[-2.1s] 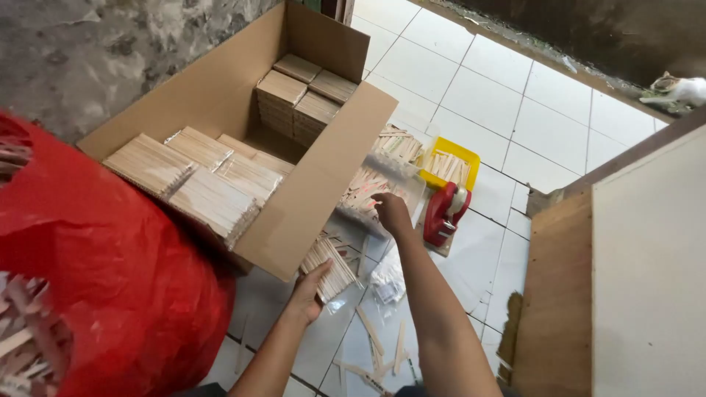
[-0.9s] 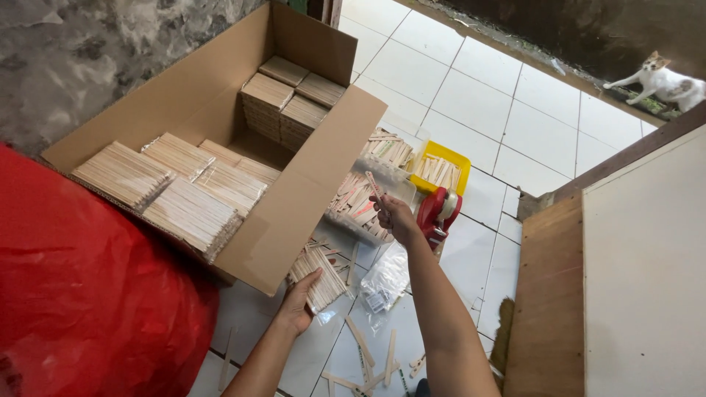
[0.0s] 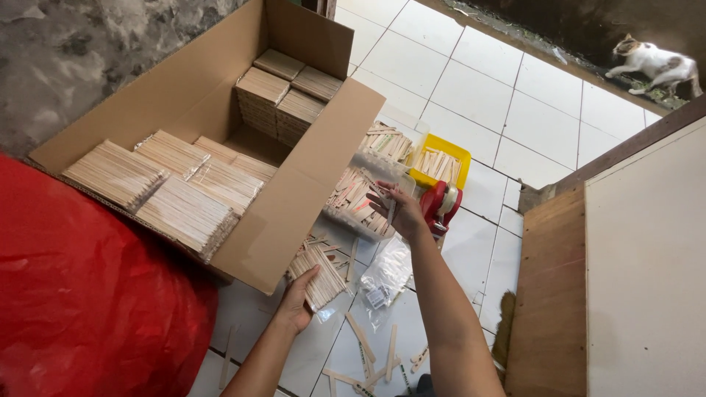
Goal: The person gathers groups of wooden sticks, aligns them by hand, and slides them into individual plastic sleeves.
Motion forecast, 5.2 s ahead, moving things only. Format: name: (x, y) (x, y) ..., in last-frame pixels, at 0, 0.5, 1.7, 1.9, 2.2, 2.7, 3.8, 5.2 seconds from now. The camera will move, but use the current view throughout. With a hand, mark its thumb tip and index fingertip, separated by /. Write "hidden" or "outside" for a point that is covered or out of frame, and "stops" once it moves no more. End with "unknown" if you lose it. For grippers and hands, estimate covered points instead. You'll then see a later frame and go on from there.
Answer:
plastic sleeve of wooden sticks: (317, 275) (320, 277) (317, 276) (316, 276) (318, 276) (316, 275) (293, 301) (289, 297)
wooden stick: (392, 210) hidden hidden hidden hidden hidden (416, 278) (393, 324)
wooden stick: hidden hidden (380, 182) (379, 183) (360, 201) (356, 203) (362, 295) (344, 333)
left hand: (316, 271)/(317, 265) (317, 271)/(319, 264) (310, 268)/(316, 262) (310, 268)/(316, 263) (311, 268)/(316, 260) (310, 267)/(317, 262) (285, 296)/(287, 290) (294, 295)/(294, 291)
right hand: (391, 190)/(379, 181) (354, 204)/(346, 196) (396, 172)/(398, 174) (395, 173)/(396, 175) (362, 206)/(364, 202) (359, 218)/(359, 215) (390, 280)/(396, 267) (379, 326)/(370, 320)

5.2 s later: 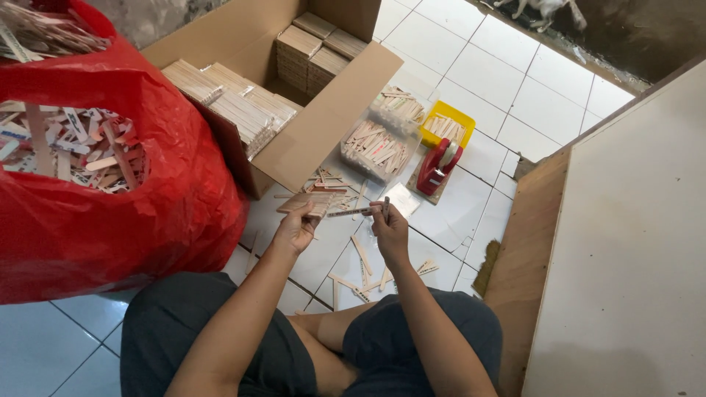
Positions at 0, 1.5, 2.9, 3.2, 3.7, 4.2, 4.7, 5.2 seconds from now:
wooden stick: (386, 208) (356, 221) (366, 200) (367, 199) (367, 202) (351, 218) (342, 207) (339, 201)
wooden stick: (349, 212) (331, 220) hidden hidden hidden hidden hidden hidden
left hand: (310, 201)/(309, 203) (325, 207)/(315, 205) (311, 202)/(306, 203) (312, 203)/(307, 204) (315, 201)/(308, 202) (318, 198)/(312, 201) (323, 200)/(317, 202) (326, 203)/(319, 205)
right hand: (375, 208)/(369, 205) (341, 220)/(345, 238) (376, 200)/(374, 190) (378, 199)/(375, 191) (370, 203)/(373, 191) (366, 225)/(357, 221) (358, 221)/(349, 210) (358, 219)/(347, 202)

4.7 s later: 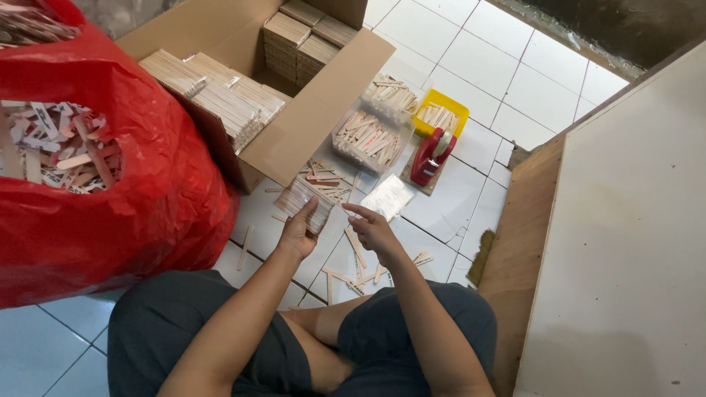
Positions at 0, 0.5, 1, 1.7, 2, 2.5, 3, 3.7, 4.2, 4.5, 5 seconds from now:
plastic sleeve of wooden sticks: (304, 204) (308, 203) (302, 202) (302, 204) (302, 204) (303, 203) (312, 204) (333, 214) (332, 209) (339, 213) (336, 215)
left hand: (316, 198)/(310, 200) (320, 201)/(313, 202) (317, 205)/(306, 201) (317, 203)/(301, 199) (318, 202)/(303, 198) (318, 204)/(303, 200) (332, 209)/(315, 201) (348, 226)/(339, 215) (332, 221)/(333, 213) (337, 227)/(339, 218) (331, 229)/(336, 221)
right hand: (353, 220)/(343, 208) (352, 218)/(341, 200) (349, 224)/(334, 209) (344, 223)/(334, 207) (346, 220)/(339, 210) (343, 219)/(336, 210) (351, 221)/(350, 212) (357, 205)/(356, 187) (326, 244)/(357, 182) (327, 250)/(368, 177) (322, 253)/(370, 180)

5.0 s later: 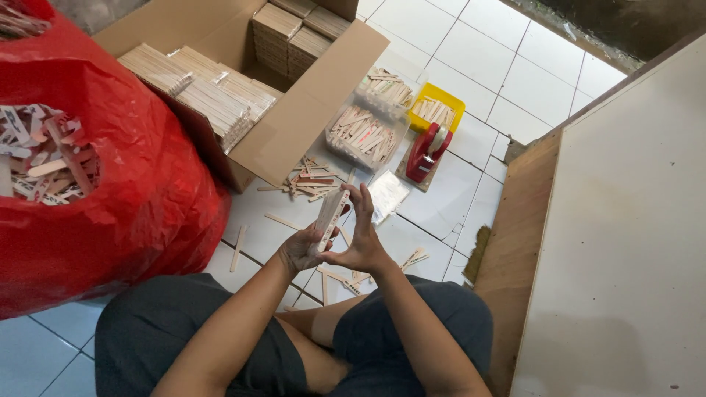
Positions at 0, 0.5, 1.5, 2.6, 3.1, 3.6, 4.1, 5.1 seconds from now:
plastic sleeve of wooden sticks: (330, 217) (329, 220) (324, 211) (337, 212) (336, 216) (325, 196) (295, 198) (300, 203)
left hand: (324, 231)/(330, 223) (318, 234)/(325, 225) (311, 201)/(325, 209) (333, 224)/(332, 215) (333, 203)/(330, 200) (300, 191)/(307, 200) (295, 194)/(285, 197) (305, 203)/(291, 201)
right hand: (316, 256)/(364, 181) (307, 268)/(355, 186) (339, 210)/(337, 209) (353, 202)/(353, 193) (351, 200)/(352, 194) (342, 204)/(342, 200) (357, 248)/(358, 245) (345, 210)/(339, 211)

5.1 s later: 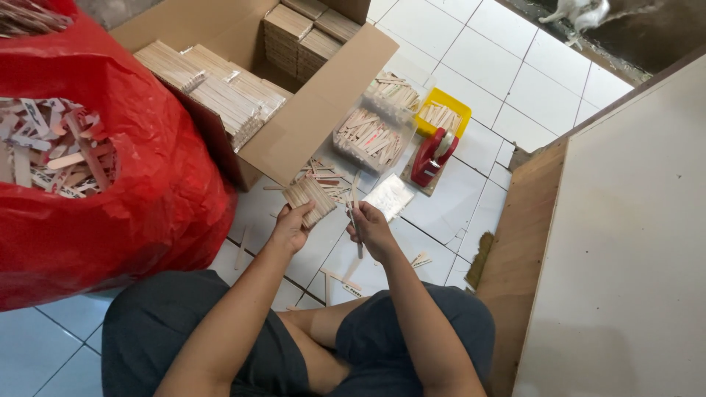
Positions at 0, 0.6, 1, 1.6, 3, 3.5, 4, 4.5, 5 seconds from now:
printed wooden stick: (359, 234) (331, 227) (328, 224) (328, 222) (324, 222) (323, 228) (328, 228) (334, 230) (329, 225)
printed wooden stick: (355, 204) (342, 222) (338, 225) (342, 222) (337, 235) hidden hidden hidden hidden
right hand: (354, 208)/(348, 209) (336, 231)/(338, 236) (334, 227)/(333, 229) (336, 226)/(337, 232) (330, 225)/(333, 232) (333, 224)/(332, 230) stops

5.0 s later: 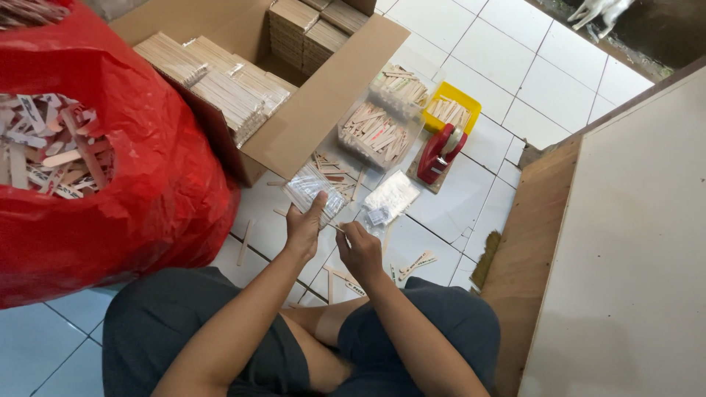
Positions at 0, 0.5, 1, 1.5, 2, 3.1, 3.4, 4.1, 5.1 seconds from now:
plastic sleeve of wooden sticks: (316, 196) (318, 192) (322, 198) (325, 199) (335, 199) (304, 186) stops
printed wooden stick: hidden hidden (333, 242) (357, 220) hidden (353, 216) (351, 211) (332, 224) (330, 225)
left hand: (324, 194)/(311, 191) (332, 197)/(317, 192) (335, 204)/(323, 201) (338, 207)/(328, 203) (348, 208)/(339, 204) (315, 190)/(306, 189) (313, 190)/(303, 189) (317, 189)/(307, 188) (316, 189)/(299, 188)
right hand: (340, 227)/(340, 232) (338, 224)/(339, 227) (340, 233)/(340, 234) (335, 245)/(359, 202) (334, 236)/(348, 206) (358, 228)/(357, 220) (358, 221)/(355, 225) (343, 233)/(339, 228) (338, 233)/(336, 230)

